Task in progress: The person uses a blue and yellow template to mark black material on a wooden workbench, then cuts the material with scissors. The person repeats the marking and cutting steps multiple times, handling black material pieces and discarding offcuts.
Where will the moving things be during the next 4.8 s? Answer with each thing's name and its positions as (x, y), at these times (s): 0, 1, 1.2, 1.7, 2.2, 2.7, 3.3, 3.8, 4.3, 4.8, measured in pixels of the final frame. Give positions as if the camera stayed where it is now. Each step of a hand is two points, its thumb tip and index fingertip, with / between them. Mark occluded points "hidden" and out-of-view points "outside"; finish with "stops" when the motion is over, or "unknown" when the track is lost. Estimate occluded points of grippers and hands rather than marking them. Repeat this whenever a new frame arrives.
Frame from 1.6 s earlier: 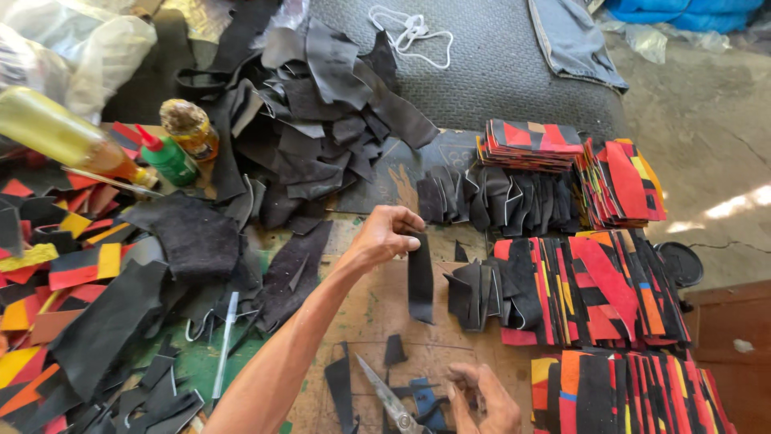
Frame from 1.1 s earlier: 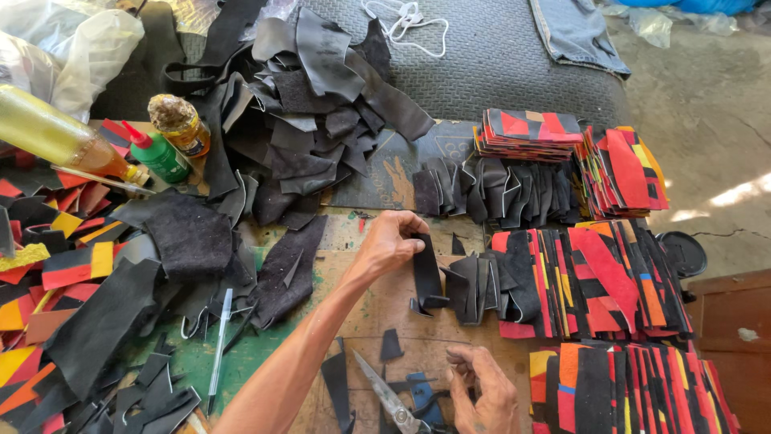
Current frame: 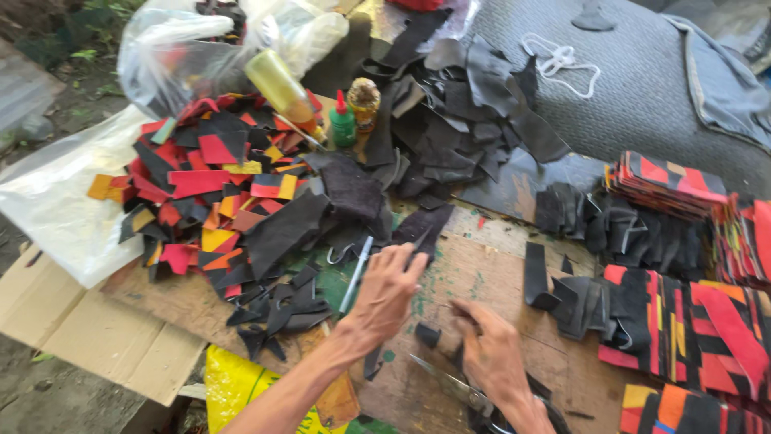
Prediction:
wide glossy black leather piece: (352, 190) (450, 349) (441, 356) (440, 347) (470, 308) (421, 226) stops
oblong black leather piece: (287, 231) (287, 231) (287, 231) (287, 231) (286, 228) (420, 337) (563, 373) (478, 373) (451, 376) (400, 279)
black-handled metal scissors: (472, 397) (472, 397) (472, 397) (472, 397) (472, 397) (472, 397) (478, 409) (327, 261) (322, 265) (322, 265)
blue and yellow template: (514, 381) (514, 381) (514, 381) (514, 381) (514, 381) (514, 381) (514, 381) (514, 381) (511, 429) (466, 311)
left hand: (410, 286)/(420, 259) (398, 333)/(405, 313) (409, 357)/(410, 336) (384, 359)/(395, 327) (253, 221)/(250, 222) (384, 309)/(384, 300) (421, 388)/(450, 380) (289, 285)/(301, 261) (424, 371)/(423, 344) (363, 275)/(357, 257)
right hand: (462, 323)/(458, 303) (545, 367)/(471, 335) (485, 394)/(490, 327) (491, 367)/(506, 330) (512, 322)/(522, 288) (505, 343)/(481, 306) (630, 414)/(634, 396) (546, 402)/(547, 377) outside/(529, 433) (479, 330)/(478, 297)

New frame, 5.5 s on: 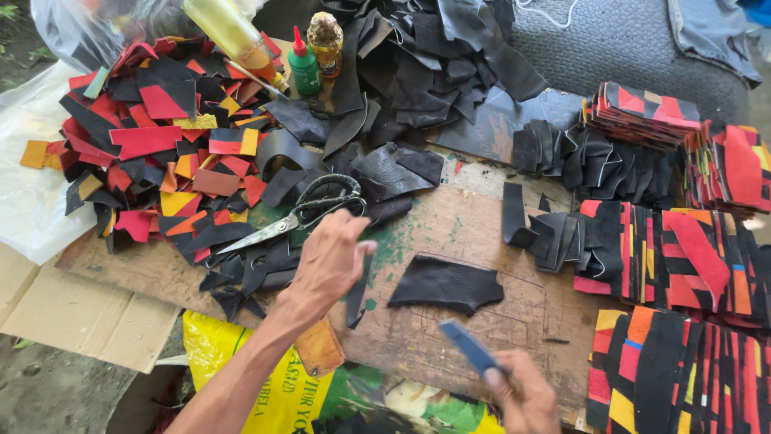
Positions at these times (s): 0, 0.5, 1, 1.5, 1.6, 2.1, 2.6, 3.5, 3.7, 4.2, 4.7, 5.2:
blue and yellow template: (471, 348) (464, 281) (446, 279) (449, 289) (451, 288) (440, 280) (444, 279) (444, 292) stops
tapered black leather offcut: (357, 295) (389, 358) (412, 373) (399, 360) stops
left hand: (371, 250)/(366, 226) (391, 339)/(400, 333) (404, 366)/(406, 347) (407, 304)/(402, 284) (415, 299)/(409, 271) (396, 273)/(398, 263) (401, 269)/(401, 263) (400, 281)/(395, 269) (397, 276)/(394, 267) (392, 284)/(396, 269) stops
right hand: (492, 372)/(490, 363) (494, 294)/(490, 274) (472, 296)/(470, 272) (473, 304)/(480, 276) (487, 305)/(498, 276) (494, 313)/(506, 291) (494, 314)/(490, 294) (494, 321)/(495, 304) (494, 321)/(493, 304) (495, 320)/(495, 304) (494, 321)/(494, 304) (495, 308)/(495, 295)

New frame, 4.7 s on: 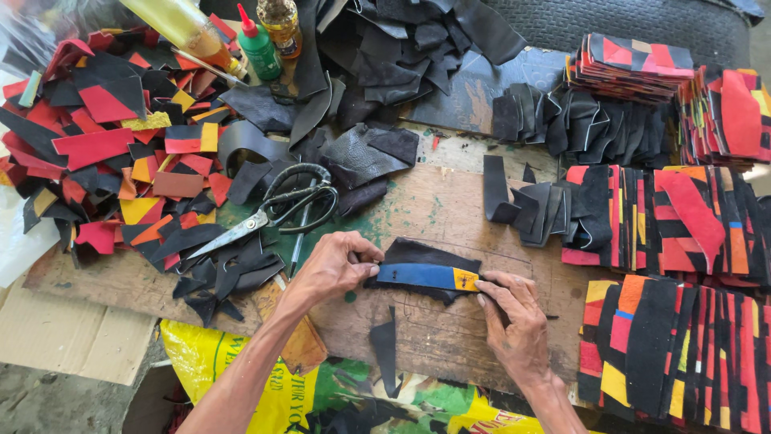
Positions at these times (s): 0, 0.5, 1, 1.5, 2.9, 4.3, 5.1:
left hand: (375, 271)/(379, 256) (374, 270)/(379, 256) (375, 276)/(383, 259) (374, 275)/(381, 259) (396, 286)/(396, 257) (376, 269)/(382, 258) (376, 268)/(382, 257)
right hand: (483, 299)/(481, 282) (483, 286)/(482, 272) (482, 288)/(477, 270) (493, 280)/(481, 269) (486, 290)/(480, 274) (502, 280)/(478, 275) (496, 286)/(476, 278)

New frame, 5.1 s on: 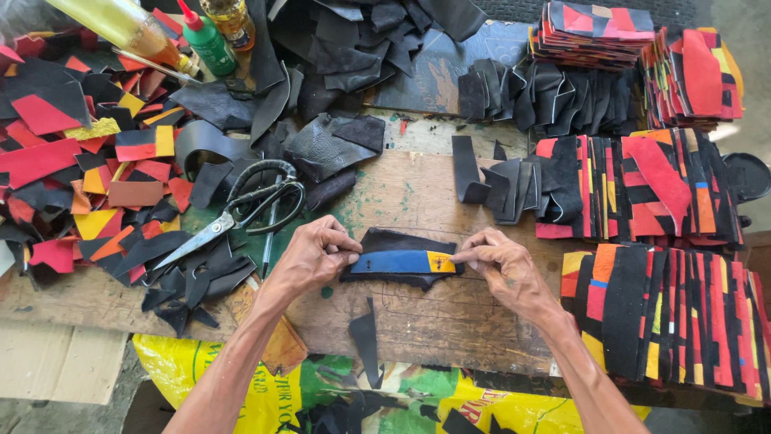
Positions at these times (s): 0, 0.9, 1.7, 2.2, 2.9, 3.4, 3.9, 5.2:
blue and yellow template: (404, 262) (400, 261) (407, 258) (406, 256) (363, 263) (367, 264) (365, 265) (386, 262)
white pen: (269, 237) (269, 237) (272, 231) (282, 241) (433, 223) (480, 237) (473, 224) (335, 243)
left hand: (354, 260)/(359, 248) (359, 260)/(364, 249) (282, 248)/(264, 243) (270, 258)/(282, 262) (448, 250)/(451, 245) (458, 260)/(470, 249) (447, 248)/(464, 235) (343, 253)/(350, 245)
right hand: (475, 266)/(454, 259) (460, 275)/(437, 261) (430, 302)/(390, 255) (429, 300)/(389, 256) (402, 312)/(389, 273) (396, 314)/(393, 273) (400, 315)/(393, 278) (434, 276)/(389, 254)

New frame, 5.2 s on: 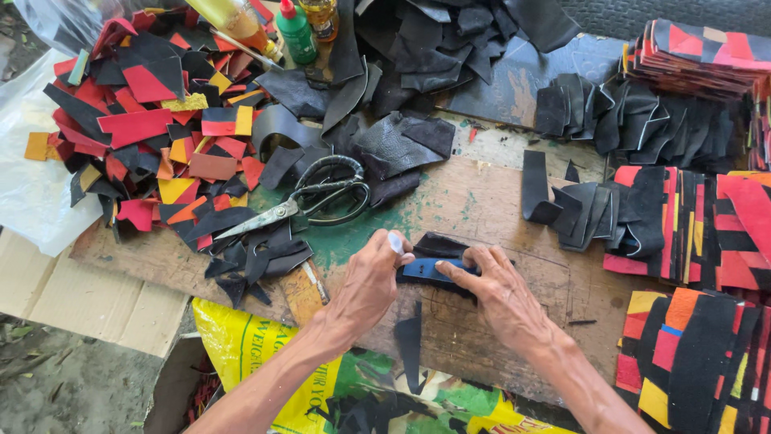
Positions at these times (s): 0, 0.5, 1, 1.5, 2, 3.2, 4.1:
oblong black leather piece: (443, 254) (443, 254) (443, 254) (443, 254) (443, 254) (455, 261) (458, 263)
blue and yellow template: (436, 270) (442, 271) (427, 273) (427, 272) (443, 274) (437, 280) (549, 342)
white pen: (395, 245) (390, 258) (463, 298) (463, 308) (378, 257) (420, 230) (394, 215)
left hand: (397, 255)/(406, 248) (400, 272)/(400, 264) (463, 301)/(484, 292) (478, 307)/(492, 296) (392, 269)/(393, 263) (404, 246)/(407, 227) (286, 215)/(284, 198)
right hand: (484, 292)/(441, 263) (504, 303)/(435, 265) (486, 298)/(441, 268) (479, 304)/(435, 268) (499, 299)/(436, 265) (475, 320)/(452, 272) (481, 339)/(467, 314)

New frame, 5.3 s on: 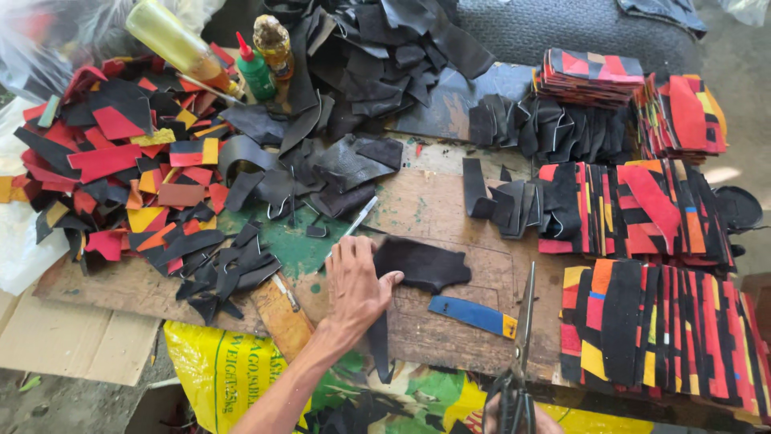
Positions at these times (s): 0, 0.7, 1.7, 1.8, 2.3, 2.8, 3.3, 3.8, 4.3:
oblong black leather piece: (419, 264) (387, 314) (364, 297) (365, 298) (372, 302) (388, 298) (407, 267) stops
black-handled metal scissors: (518, 368) (500, 307) (476, 389) (462, 392) (453, 377) (461, 385) stops
left hand: (396, 274)/(376, 249) (350, 312)/(343, 291) (409, 310)/(391, 286) (414, 312)/(393, 288) (422, 321)/(401, 292) (432, 321)/(413, 298) (417, 308)/(412, 266) stops
right hand: (518, 390)/(482, 389) (468, 326)/(463, 333) (438, 416)/(451, 407) (433, 425)/(447, 408) (434, 414)/(438, 408) (436, 409)/(432, 408) (441, 425)/(454, 406) (444, 419)/(454, 415) (443, 419)/(452, 409)

